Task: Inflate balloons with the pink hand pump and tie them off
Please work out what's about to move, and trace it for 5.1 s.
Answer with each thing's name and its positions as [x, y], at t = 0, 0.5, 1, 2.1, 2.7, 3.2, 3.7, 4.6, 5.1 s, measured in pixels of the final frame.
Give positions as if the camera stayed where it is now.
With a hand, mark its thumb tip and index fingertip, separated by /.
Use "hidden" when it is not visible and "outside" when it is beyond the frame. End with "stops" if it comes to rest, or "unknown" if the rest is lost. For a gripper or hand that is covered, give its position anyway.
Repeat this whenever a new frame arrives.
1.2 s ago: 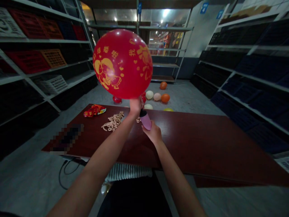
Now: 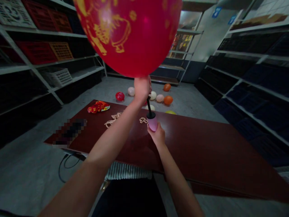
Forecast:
red balloon with gold print: [130, 30] [132, 62] [59, 64] [126, 62] [27, 26] [114, 45] [150, 52] [94, 19] [68, 47]
pink hand pump: [153, 122] [150, 121] [140, 125] [148, 121] [142, 124] [150, 122] stops
left hand: [146, 72]/[146, 81] [142, 96]/[141, 100] [108, 84]/[109, 97] [143, 94]/[142, 100] [104, 66]/[106, 86] unknown
right hand: [148, 126]/[153, 124] [147, 126]/[152, 123] [141, 130]/[146, 122] [145, 127]/[150, 121] [141, 131]/[144, 121] [145, 127]/[150, 123] stops

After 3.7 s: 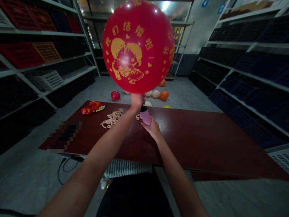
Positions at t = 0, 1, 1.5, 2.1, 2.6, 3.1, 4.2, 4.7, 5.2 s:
red balloon with gold print: [139, 46] [71, 12] [46, 46] [17, 86] [51, 16] [121, 55] [48, 27] [28, 41] [6, 56]
pink hand pump: [146, 116] [144, 117] [146, 117] [134, 125] [145, 118] [146, 117] [143, 120] [151, 117] [140, 121]
left hand: [139, 91]/[138, 96] [123, 66]/[122, 77] unknown
right hand: [142, 123]/[146, 118] [142, 124]/[146, 118] [143, 123]/[147, 119] [137, 130]/[139, 122] [143, 123]/[147, 119] [143, 124]/[147, 119] [142, 125]/[146, 119] [146, 121]/[151, 119] [140, 127]/[143, 118]

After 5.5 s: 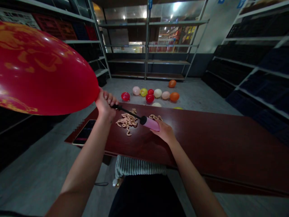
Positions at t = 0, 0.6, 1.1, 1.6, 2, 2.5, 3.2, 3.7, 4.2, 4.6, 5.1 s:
red balloon with gold print: [43, 71] [127, 39] [120, 70] [61, 91] [70, 57] [123, 73] [71, 96] [71, 74] [75, 85] [77, 91] [65, 97]
pink hand pump: [150, 124] [162, 117] [156, 118] [149, 125] [155, 121] [159, 118] [150, 125] [154, 121] [154, 119] [151, 123] [152, 125]
left hand: [99, 83]/[105, 100] [154, 78]/[155, 88] [145, 94]/[145, 99] [106, 96]/[107, 103] [121, 79]/[125, 92] [150, 93]/[148, 100] [112, 99]/[112, 107] [119, 88]/[120, 97] unknown
right hand: [151, 130]/[153, 120] [157, 122]/[162, 119] [156, 125]/[159, 117] [152, 130]/[153, 123] [155, 126]/[157, 120] [158, 124]/[160, 119] [153, 130]/[153, 123] [155, 127]/[157, 119] [155, 126]/[158, 117] [153, 129]/[155, 120] [153, 129]/[156, 121]

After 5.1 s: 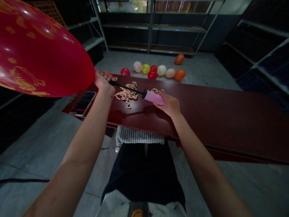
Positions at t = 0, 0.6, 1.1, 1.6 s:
red balloon with gold print: [42, 51] [93, 43] [44, 56] [59, 42]
left hand: [96, 68]/[101, 75] [134, 71]/[137, 78] [101, 66]/[105, 75] [115, 58]/[121, 73]

